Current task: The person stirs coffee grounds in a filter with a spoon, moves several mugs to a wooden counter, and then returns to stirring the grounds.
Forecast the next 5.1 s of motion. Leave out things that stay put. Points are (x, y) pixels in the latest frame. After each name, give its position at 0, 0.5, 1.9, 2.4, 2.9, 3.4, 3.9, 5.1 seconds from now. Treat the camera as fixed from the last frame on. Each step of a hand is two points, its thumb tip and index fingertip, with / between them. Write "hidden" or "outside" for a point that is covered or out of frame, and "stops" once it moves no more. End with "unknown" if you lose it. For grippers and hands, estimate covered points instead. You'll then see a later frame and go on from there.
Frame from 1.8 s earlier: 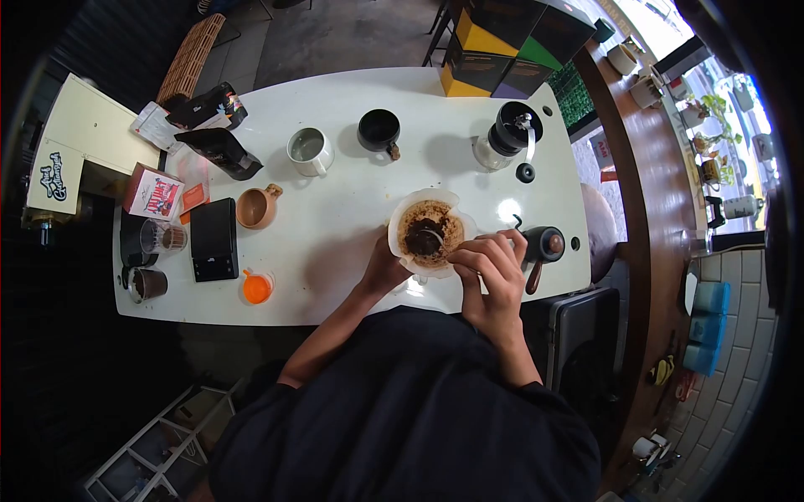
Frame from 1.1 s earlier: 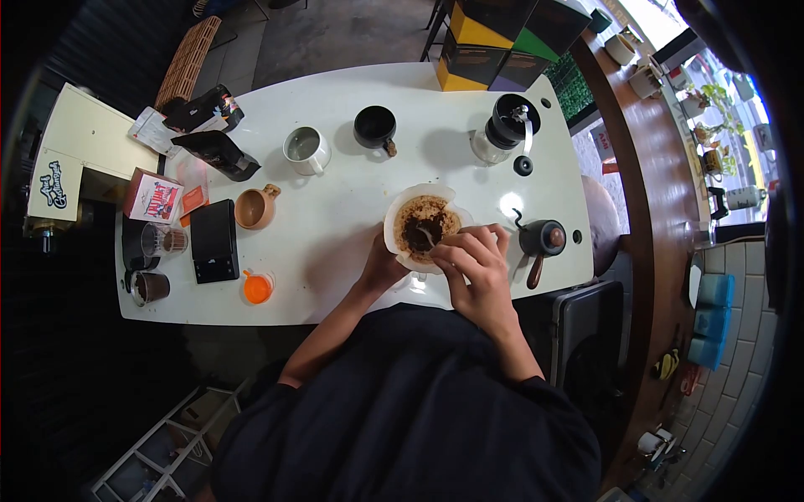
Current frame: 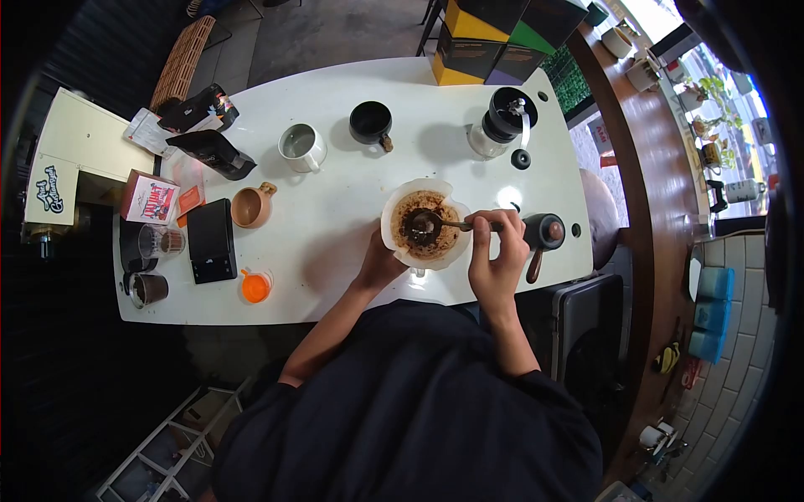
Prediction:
metal spoon: (445, 223) (446, 227) (447, 238) (439, 238) (429, 243) (443, 237) (441, 234) (455, 231)
right hand: (475, 220)/(472, 221) (466, 224)/(478, 231) (468, 247)/(476, 267) (447, 264)/(463, 275) (442, 270)/(459, 278) (472, 233)/(469, 258) (464, 233)/(459, 251) (470, 240)/(474, 260)

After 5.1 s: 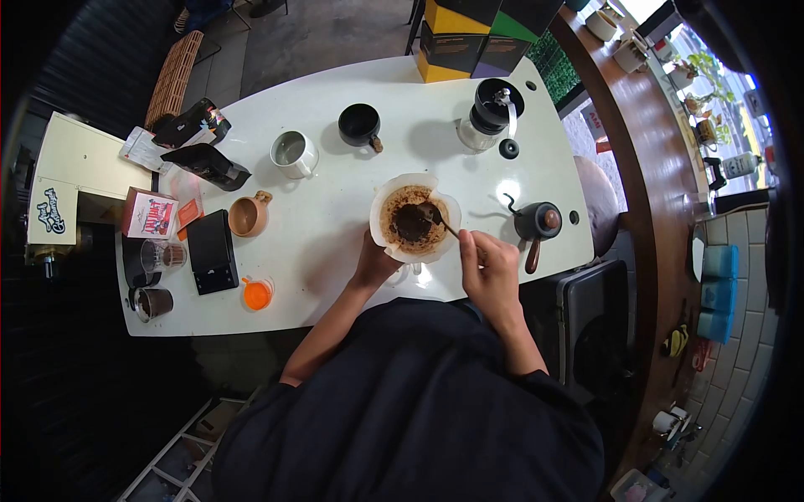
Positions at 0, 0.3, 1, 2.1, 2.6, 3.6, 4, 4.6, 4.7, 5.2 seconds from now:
metal spoon: (445, 225) (430, 233) (427, 232) (428, 235) (425, 229) (421, 238) (430, 224) (435, 222) (423, 235) (434, 221)
right hand: (461, 233)/(467, 253) (441, 254)/(457, 272) (438, 253)/(459, 267) (438, 260)/(457, 271) (439, 246)/(455, 259) (436, 257)/(453, 270) (436, 245)/(452, 260) (444, 238)/(456, 254) (434, 253)/(449, 267) (447, 236)/(461, 253)

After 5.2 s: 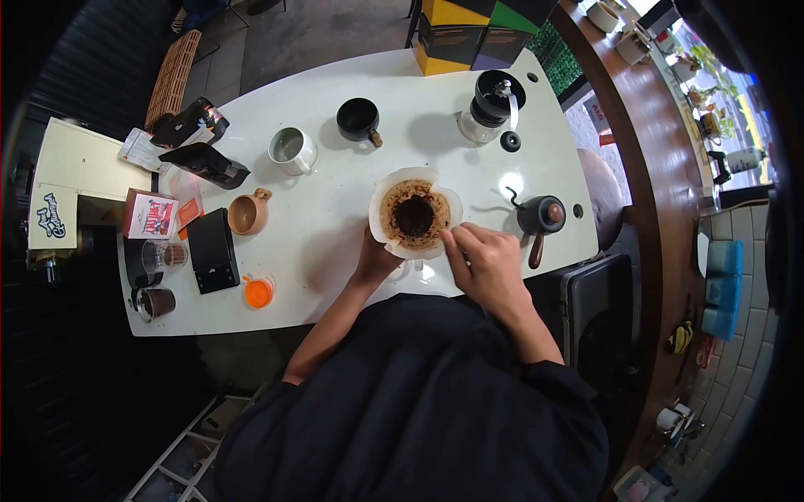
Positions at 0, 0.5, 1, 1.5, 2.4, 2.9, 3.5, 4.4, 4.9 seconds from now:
metal spoon: (433, 217) (426, 227) (420, 230) (427, 233) (439, 219) (423, 228) (432, 217) (429, 233) (425, 224)
right hand: (447, 232)/(462, 249) (437, 245)/(454, 259) (436, 242)/(448, 256) (441, 253)/(458, 268) (443, 238)/(458, 253) (434, 243)/(450, 256) (442, 234)/(457, 251) (439, 256)/(457, 271) (436, 238)/(447, 250)

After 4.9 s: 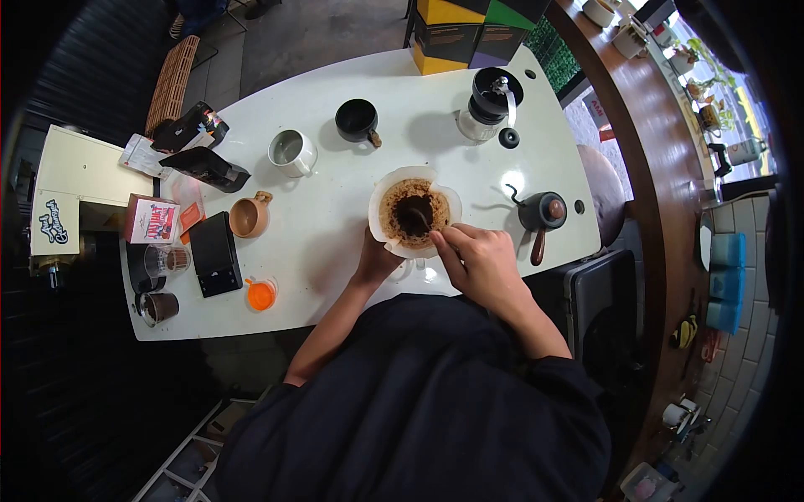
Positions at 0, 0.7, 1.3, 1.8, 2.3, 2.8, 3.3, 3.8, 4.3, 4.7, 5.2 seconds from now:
right hand: (436, 236)/(447, 248) (430, 253)/(451, 265) (428, 252)/(449, 265) (428, 251)/(450, 261) (424, 263)/(447, 271) (435, 241)/(452, 253) (433, 241)/(457, 253) (433, 245)/(455, 256) (429, 257)/(451, 266) (432, 243)/(452, 255) (443, 233)/(460, 246)

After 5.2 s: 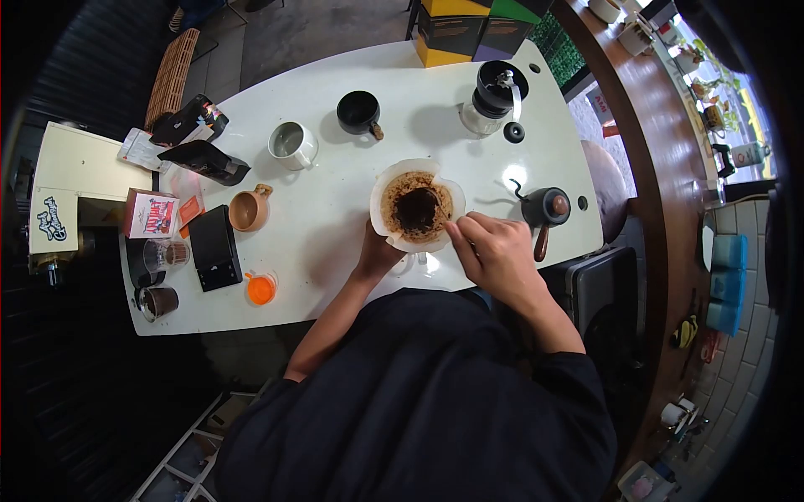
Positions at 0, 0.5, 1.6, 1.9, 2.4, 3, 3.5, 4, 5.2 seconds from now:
metal spoon: (438, 210) (431, 213) (440, 205) (427, 222) (429, 221) (424, 222) (426, 220) (438, 208) (436, 208)

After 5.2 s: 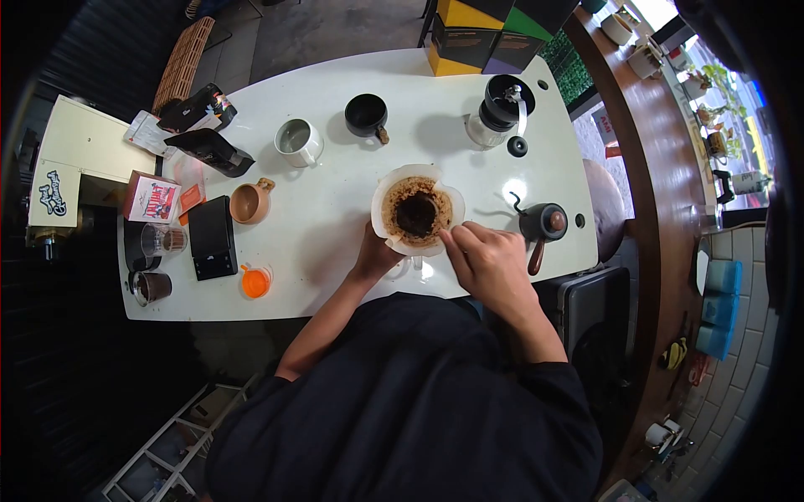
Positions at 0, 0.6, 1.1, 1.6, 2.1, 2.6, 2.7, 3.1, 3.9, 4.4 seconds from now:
metal spoon: (436, 215) (430, 219) (422, 226) (424, 221) (430, 214) (420, 231) (425, 221) (427, 217) (423, 223) (431, 214)
right hand: (442, 237)/(461, 251) (436, 246)/(454, 259) (430, 244)/(447, 258) (430, 243)/(449, 254) (438, 236)/(454, 247) (429, 253)/(451, 263) (430, 245)/(450, 255) (438, 234)/(450, 247) (433, 242)/(449, 254) (440, 234)/(455, 248)

